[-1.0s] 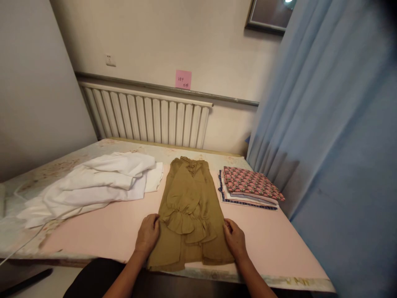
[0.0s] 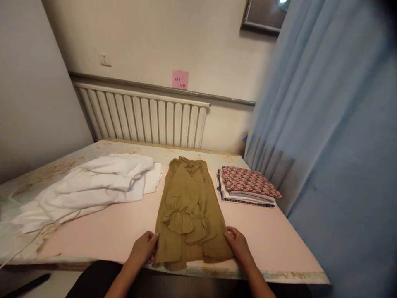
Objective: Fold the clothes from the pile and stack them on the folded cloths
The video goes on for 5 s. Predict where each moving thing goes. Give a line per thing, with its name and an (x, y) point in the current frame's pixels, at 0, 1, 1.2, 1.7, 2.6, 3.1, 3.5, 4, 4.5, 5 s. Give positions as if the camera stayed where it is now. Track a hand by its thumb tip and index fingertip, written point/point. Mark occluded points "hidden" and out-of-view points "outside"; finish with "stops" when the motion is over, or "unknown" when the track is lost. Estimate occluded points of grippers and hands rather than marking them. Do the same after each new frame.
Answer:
olive green blouse: (189, 210) (190, 210) (189, 212) (189, 219) (189, 205) stops
left hand: (158, 232)/(157, 242) (157, 236)/(155, 241) (157, 238)/(153, 246) (154, 263)/(159, 259) (161, 210)/(164, 206) (185, 211)/(187, 205) (187, 216)/(187, 206) (174, 215)/(172, 205) (201, 222)/(200, 212) (181, 220)/(179, 210)
right hand: (226, 232)/(224, 230) (226, 232)/(229, 240) (226, 236)/(230, 243) (228, 254)/(224, 260) (220, 207)/(219, 207) (202, 208)/(201, 205) (191, 218)/(190, 207) (207, 219)/(208, 208) stops

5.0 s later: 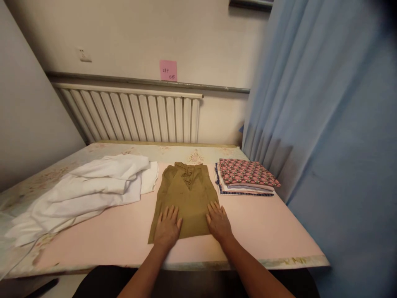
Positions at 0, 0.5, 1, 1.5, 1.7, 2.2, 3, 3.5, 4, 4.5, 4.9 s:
left hand: (180, 218)/(178, 208) (173, 220)/(172, 209) (173, 219)/(172, 208) (174, 217)/(172, 207) (184, 211)/(183, 201) (181, 205)/(180, 195) (170, 216)/(168, 205) stops
right hand: (209, 215)/(207, 205) (183, 219)/(182, 210) (186, 223)/(187, 209) (206, 213)/(206, 203) (206, 212)/(206, 203) (205, 212)/(206, 202) (207, 213)/(207, 203) (208, 213)/(206, 204) (177, 218)/(177, 206) (188, 204)/(189, 195) (198, 205)/(199, 195)

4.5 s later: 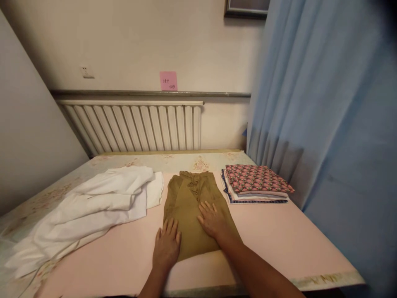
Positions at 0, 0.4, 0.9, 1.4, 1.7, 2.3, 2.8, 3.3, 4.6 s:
right hand: (198, 217)/(198, 206) (208, 217)/(208, 206) (221, 226)/(220, 214) stops

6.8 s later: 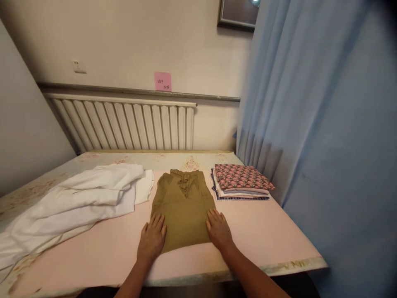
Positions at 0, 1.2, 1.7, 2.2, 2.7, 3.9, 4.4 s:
left hand: (164, 226)/(164, 216) (185, 218)/(185, 209) (191, 214)/(190, 204) (173, 216)/(171, 205) (182, 221)/(181, 211) (172, 228)/(169, 217) (169, 229)/(169, 218)
right hand: (209, 222)/(207, 212) (209, 222)/(207, 212) (210, 221)/(206, 212) (210, 221)/(207, 213) (209, 221)/(207, 212) (210, 220)/(206, 213) (172, 234)/(171, 224)

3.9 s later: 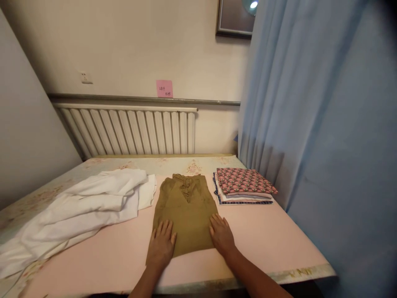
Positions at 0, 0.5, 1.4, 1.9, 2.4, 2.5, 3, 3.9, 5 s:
olive green blouse: (186, 215) (186, 215) (186, 215) (186, 215) (186, 214) (186, 215) (186, 215) (187, 221) (189, 229)
left hand: (175, 234)/(172, 222) (172, 235)/(172, 223) (174, 234)/(172, 222) (174, 233)/(172, 221) (174, 234)/(172, 222) (173, 234)/(172, 222) (168, 255)/(169, 236) (148, 264)/(163, 249) (131, 279)/(146, 255)
right hand: (212, 226)/(209, 218) (175, 240)/(174, 230) (182, 239)/(182, 225) (198, 231)/(199, 219) (204, 232)/(204, 220) (205, 235)/(204, 222) (215, 247)/(210, 232) (233, 254)/(216, 242) (243, 267)/(228, 250)

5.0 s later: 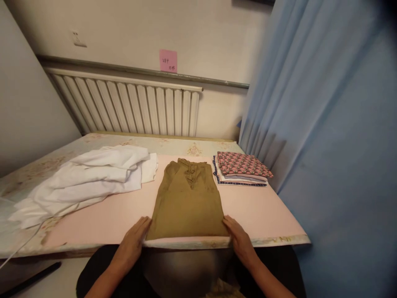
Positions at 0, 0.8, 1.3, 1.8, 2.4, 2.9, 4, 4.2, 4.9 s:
left hand: (137, 236)/(150, 219) (187, 202)/(188, 192) (182, 199)/(183, 191) (182, 199)/(185, 193) (180, 198)/(181, 191) stops
right hand: (234, 232)/(223, 219) (197, 202)/(194, 192) stops

